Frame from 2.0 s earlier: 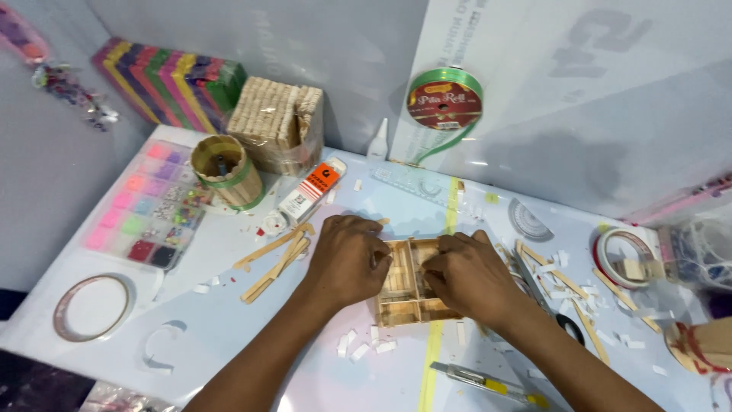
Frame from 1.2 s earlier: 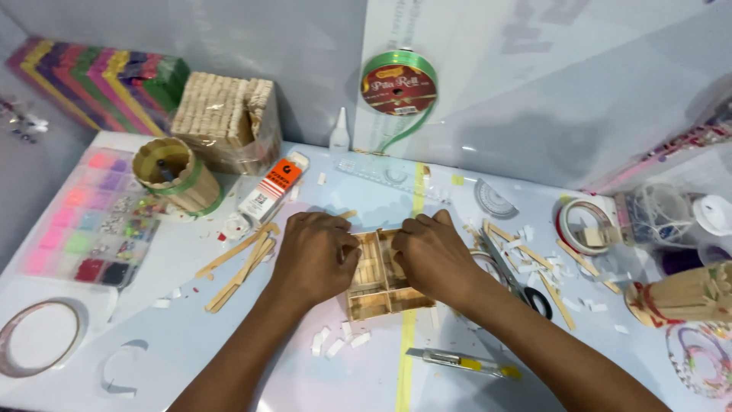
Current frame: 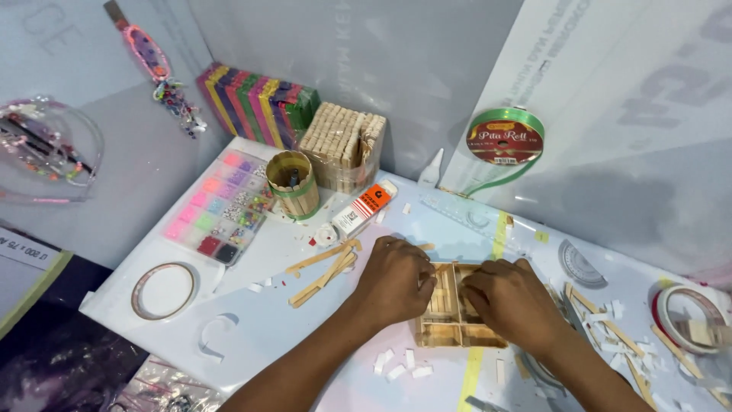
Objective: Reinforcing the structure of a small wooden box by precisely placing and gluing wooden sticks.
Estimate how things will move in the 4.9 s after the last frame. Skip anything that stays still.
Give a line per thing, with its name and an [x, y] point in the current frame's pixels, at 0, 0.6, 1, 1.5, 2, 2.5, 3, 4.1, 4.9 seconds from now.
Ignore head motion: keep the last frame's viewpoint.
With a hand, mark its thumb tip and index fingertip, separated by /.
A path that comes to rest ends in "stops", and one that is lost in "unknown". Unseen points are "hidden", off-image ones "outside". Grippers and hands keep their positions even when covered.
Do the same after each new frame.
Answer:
left hand: [429, 281]/[429, 283] [394, 247]/[408, 235] [395, 237]/[404, 224] [379, 215]/[385, 204] [425, 259]/[423, 243] [425, 263]/[425, 266] [388, 223]/[391, 216] [390, 245]/[396, 240] [382, 250]/[380, 240]
right hand: [469, 288]/[482, 304] [473, 290]/[467, 286] [473, 285]/[469, 293] [471, 295]/[473, 304] [470, 299]/[466, 301] [468, 298]/[468, 303] [474, 295]/[476, 305] [477, 292]/[469, 284] [475, 293]/[468, 287]

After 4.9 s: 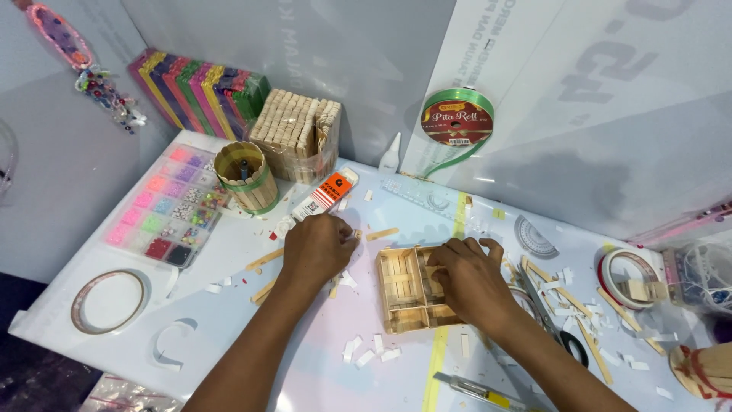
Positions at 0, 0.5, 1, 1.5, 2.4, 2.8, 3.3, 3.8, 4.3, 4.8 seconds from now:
small cut piece of wooden stick: [357, 233] [361, 232] [362, 228] [416, 241] hidden hidden hidden hidden hidden hidden
left hand: [346, 239]/[344, 230] [350, 243]/[351, 239] [350, 236]/[353, 232] [407, 243]/[409, 229] [393, 258]/[405, 247] stops
right hand: [440, 275]/[434, 269] [451, 265]/[446, 269] [434, 240]/[424, 236] [425, 242]/[422, 236] [444, 264]/[438, 270] [446, 282]/[439, 281] [449, 289]/[440, 287] [450, 290]/[440, 289] [447, 292]/[440, 289] [442, 297]/[436, 293]

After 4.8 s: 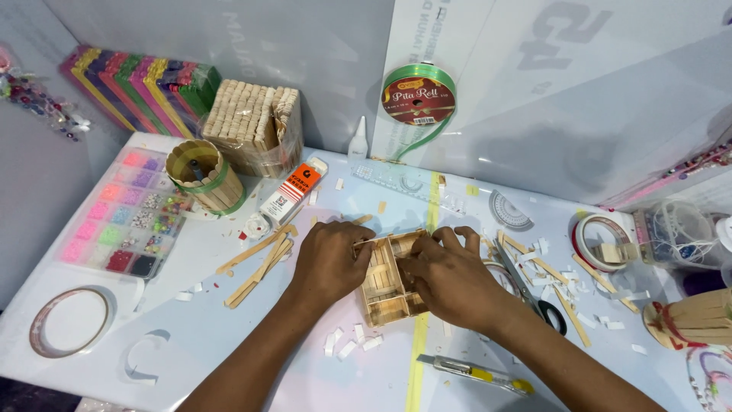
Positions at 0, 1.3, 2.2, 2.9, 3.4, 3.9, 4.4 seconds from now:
right hand: [419, 280]/[413, 277] [417, 266]/[405, 260] [413, 276]/[409, 285] [414, 277]/[402, 279] [412, 276]/[403, 277] stops

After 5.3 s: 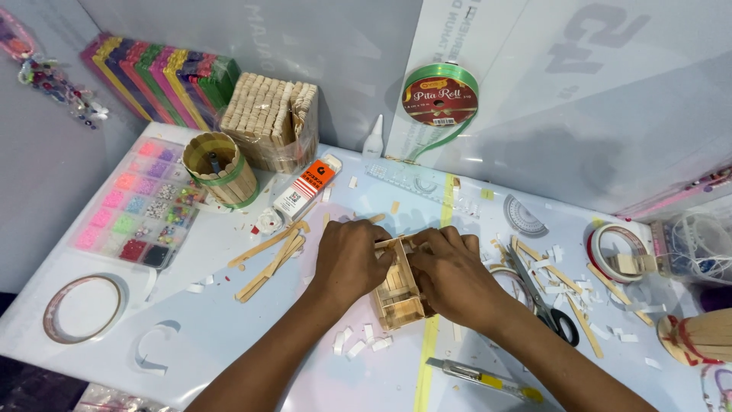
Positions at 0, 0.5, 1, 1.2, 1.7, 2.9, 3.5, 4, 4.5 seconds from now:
left hand: [387, 255]/[389, 242] [388, 252]/[388, 240] [382, 250]/[385, 239] [381, 249]/[385, 240] [377, 248]/[381, 240] [379, 255]/[384, 245] [377, 255]/[384, 243] [398, 245]/[394, 242] [396, 247]/[393, 244]
right hand: [423, 274]/[414, 272] [423, 271]/[414, 269] [412, 261]/[416, 262] [400, 262]/[411, 266] [400, 261]/[408, 268] [399, 255]/[407, 268] [398, 255]/[403, 264] [435, 265]/[429, 262] [420, 283]/[417, 284]

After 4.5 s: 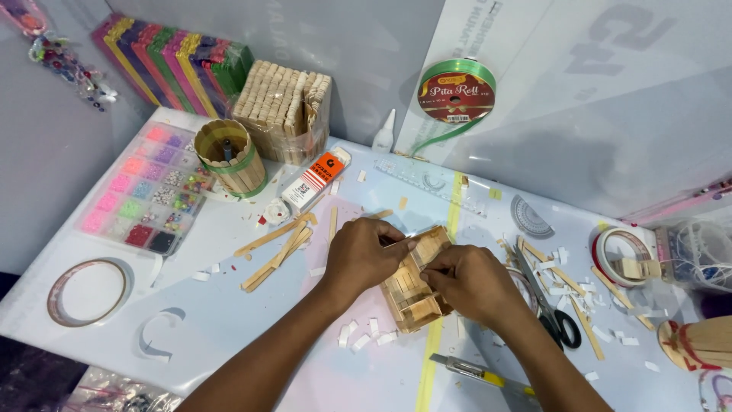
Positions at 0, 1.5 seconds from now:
left hand: [407, 242]/[403, 239] [396, 220]/[399, 217]
right hand: [429, 279]/[425, 280] [465, 263]/[475, 274]

